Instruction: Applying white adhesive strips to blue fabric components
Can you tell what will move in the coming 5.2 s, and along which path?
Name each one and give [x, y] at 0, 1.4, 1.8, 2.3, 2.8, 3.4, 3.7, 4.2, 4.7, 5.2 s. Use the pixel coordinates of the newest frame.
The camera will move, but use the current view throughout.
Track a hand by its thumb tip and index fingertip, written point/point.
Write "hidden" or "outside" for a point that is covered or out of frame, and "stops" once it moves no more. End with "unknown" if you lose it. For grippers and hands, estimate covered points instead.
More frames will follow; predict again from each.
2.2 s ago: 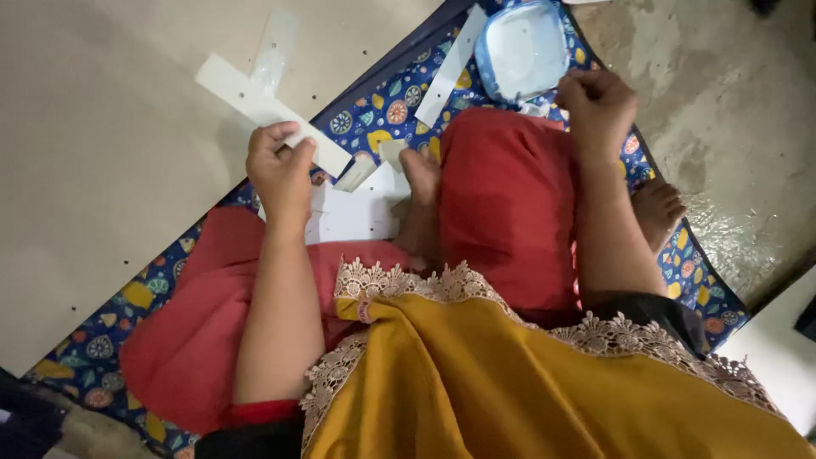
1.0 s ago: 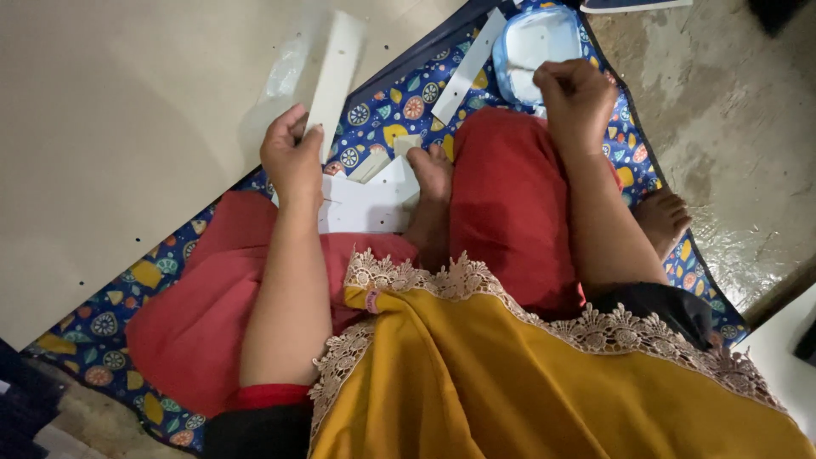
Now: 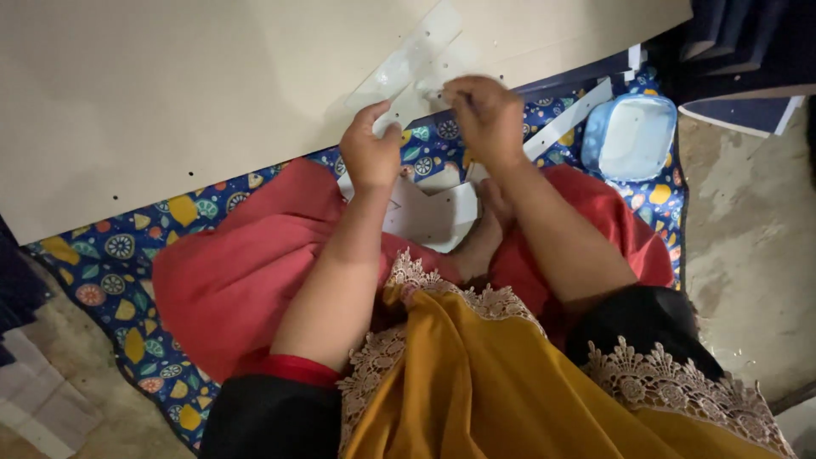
white card strip with two holes: [425, 84] [428, 86] [426, 84] [424, 84] [426, 83] [443, 120] [446, 115] [460, 111] [493, 45] [477, 85]
thin glue brush: [442, 93] [432, 118] [454, 94] [433, 85] [498, 97] [645, 161] [643, 162] [644, 165] [644, 168] [645, 171]
left hand: [391, 123]/[389, 103] [396, 124]/[391, 104] [396, 124]/[391, 105] [391, 123]/[390, 102] [390, 123]/[389, 102] [383, 128]/[405, 135] [381, 124]/[401, 134] [388, 125]/[404, 133] [393, 119]/[377, 73] [408, 139]/[420, 96]
right hand: [455, 94]/[448, 87] [443, 120]/[443, 127] [461, 93]/[466, 105] [452, 89]/[447, 85] [512, 89]/[509, 96] [665, 167]/[660, 177] [672, 174]/[691, 161] [571, 105]/[567, 88] [574, 36]/[577, 26] [538, 57]/[536, 47]

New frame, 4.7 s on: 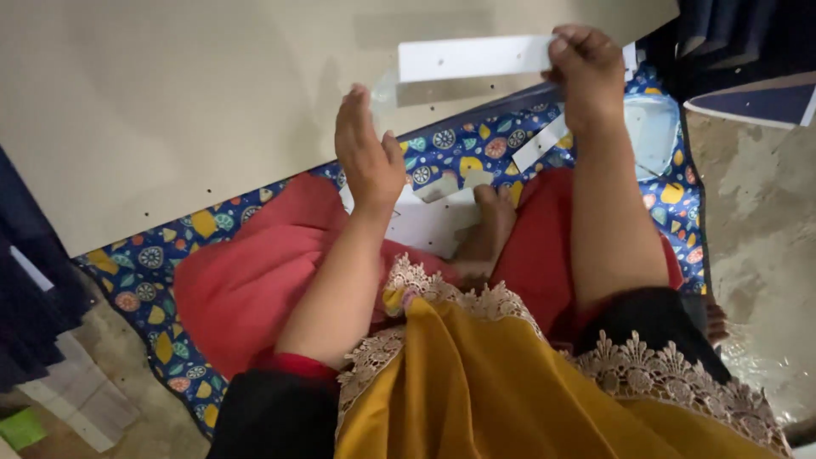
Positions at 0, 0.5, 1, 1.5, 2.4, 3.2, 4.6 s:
white card strip with two holes: [477, 57] [465, 96] [462, 98] [460, 98] [459, 99] [461, 98] [453, 101]
left hand: [383, 133]/[363, 92] [401, 151]/[408, 110] [403, 152]/[416, 119] [405, 157]/[417, 119] stops
right hand: [555, 43]/[556, 34] [524, 65]/[522, 57] [521, 67]/[518, 61] [520, 70]/[516, 61] [516, 72]/[515, 67] [491, 110]/[484, 98] [475, 68]/[463, 60]

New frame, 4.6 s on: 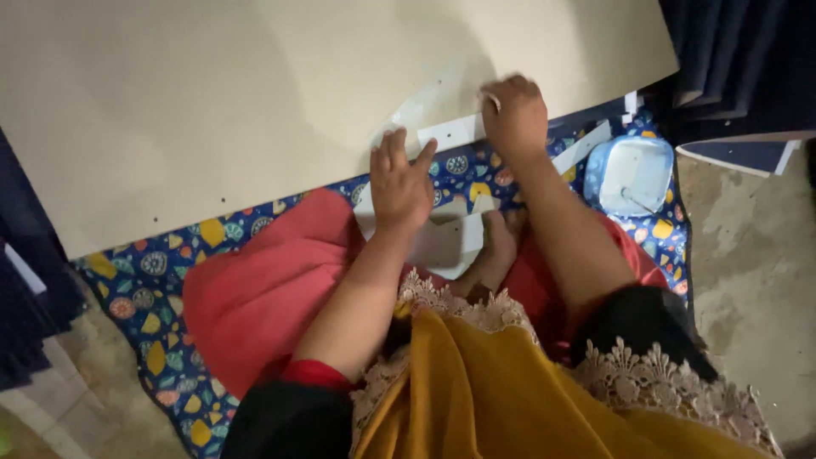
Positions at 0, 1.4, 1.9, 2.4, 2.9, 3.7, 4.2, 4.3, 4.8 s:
white card strip with two holes: [469, 129] [483, 116] stops
white card strip with two holes: [418, 107] [264, 132] [198, 130] [203, 152] [192, 177] stops
left hand: [425, 175]/[434, 143] [65, 238]/[21, 228] [166, 230]/[122, 208] [155, 212]/[113, 193] [164, 213]/[136, 187] [158, 212]/[135, 189] stops
right hand: [491, 100]/[480, 91] [327, 141]/[314, 133] [258, 140]/[246, 134] [247, 142]/[239, 138] [232, 162]/[229, 156] [235, 158]/[229, 153] [237, 155]/[234, 147] [238, 158]/[236, 148] [236, 162]/[228, 156]

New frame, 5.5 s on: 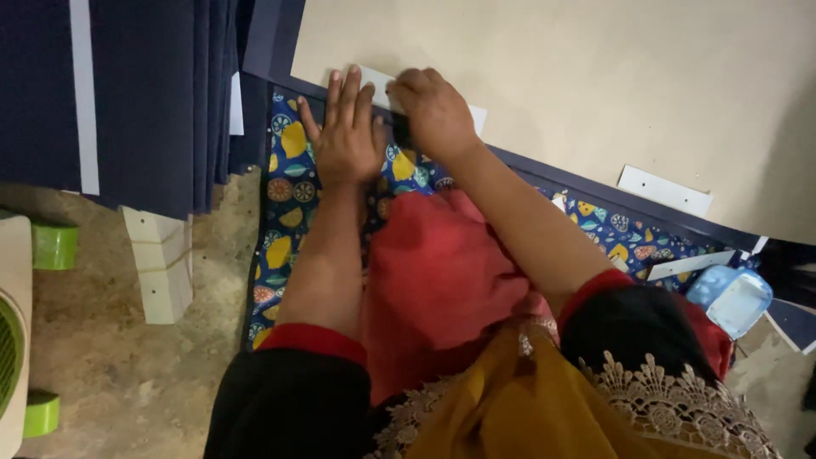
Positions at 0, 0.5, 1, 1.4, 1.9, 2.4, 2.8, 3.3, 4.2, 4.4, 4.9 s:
white card strip with two holes: [393, 89] [405, 99] [408, 92] [408, 94] [419, 102] [416, 102] [422, 104] [428, 96] [420, 101] stops
left hand: [380, 115]/[371, 85] [379, 117]/[371, 85] [378, 116]/[371, 86] [377, 119]/[372, 83] [379, 117]/[372, 83] [379, 118]/[371, 85] [381, 119]/[375, 84] [376, 119]/[369, 86] [377, 122]/[364, 78] [384, 122]/[361, 73] [563, 193]/[585, 157]
right hand: [400, 102]/[389, 86] [426, 127]/[417, 110] [394, 118]/[391, 104] [406, 126]/[396, 109] [475, 129]/[457, 116] [437, 106]/[433, 91] [473, 153]/[467, 125] [385, 127]/[382, 116] [519, 178]/[522, 140] [601, 252]/[595, 226] [664, 216]/[673, 188]

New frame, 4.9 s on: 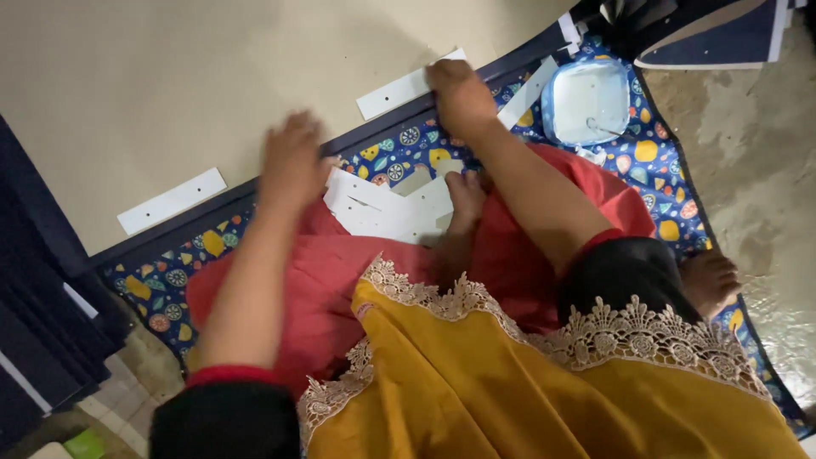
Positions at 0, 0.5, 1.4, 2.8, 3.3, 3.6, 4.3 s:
large navy sheet with beige backing: [236, 83] [236, 83] [234, 39] [306, 79] [254, 55] [243, 44] [260, 50]
left hand: [332, 160]/[321, 122] [398, 140]/[381, 102] [402, 129]/[372, 87] [313, 172]/[319, 167] [241, 128]/[234, 133] [264, 103]/[214, 63] [304, 137]/[264, 92]
right hand: [448, 93]/[429, 68] [396, 121]/[387, 98] [459, 55]/[476, 22] [418, 137]/[409, 124] [355, 163]/[325, 154] [290, 146]/[275, 88] [288, 116]/[277, 70]

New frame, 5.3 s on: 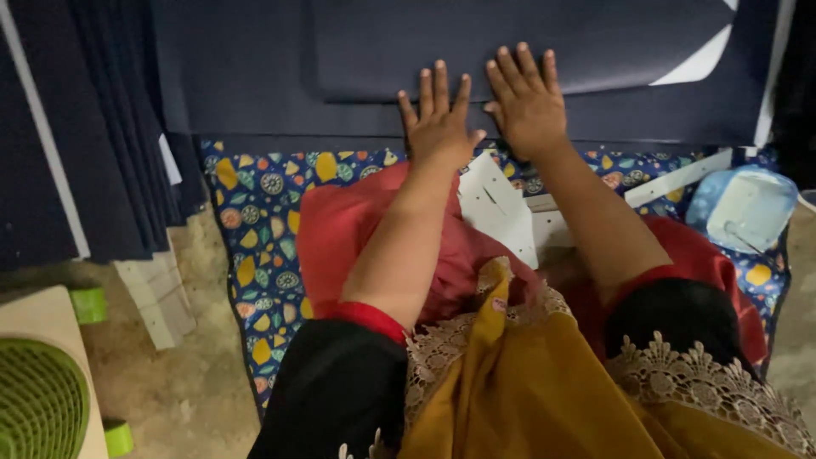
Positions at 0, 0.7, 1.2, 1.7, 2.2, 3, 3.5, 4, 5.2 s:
large navy sheet with beige backing: [510, 32] [504, 32] [501, 32] [487, 42] [471, 45] [468, 50] [478, 45] [472, 43] [482, 43]
left hand: [483, 132]/[465, 75] [435, 84]/[401, 50] [440, 83]/[386, 40] [449, 90]/[386, 42] [445, 94]/[385, 45] [451, 92]/[386, 45] [448, 90]/[411, 43] [467, 93]/[444, 50] [469, 93]/[444, 48]
right hand: [484, 102]/[489, 63] [481, 106]/[485, 65] [483, 104]/[486, 64] [471, 103]/[485, 63] [462, 101]/[469, 64] [586, 70]/[600, 39] [602, 70]/[616, 36] [476, 86]/[487, 47] [601, 89]/[620, 54]

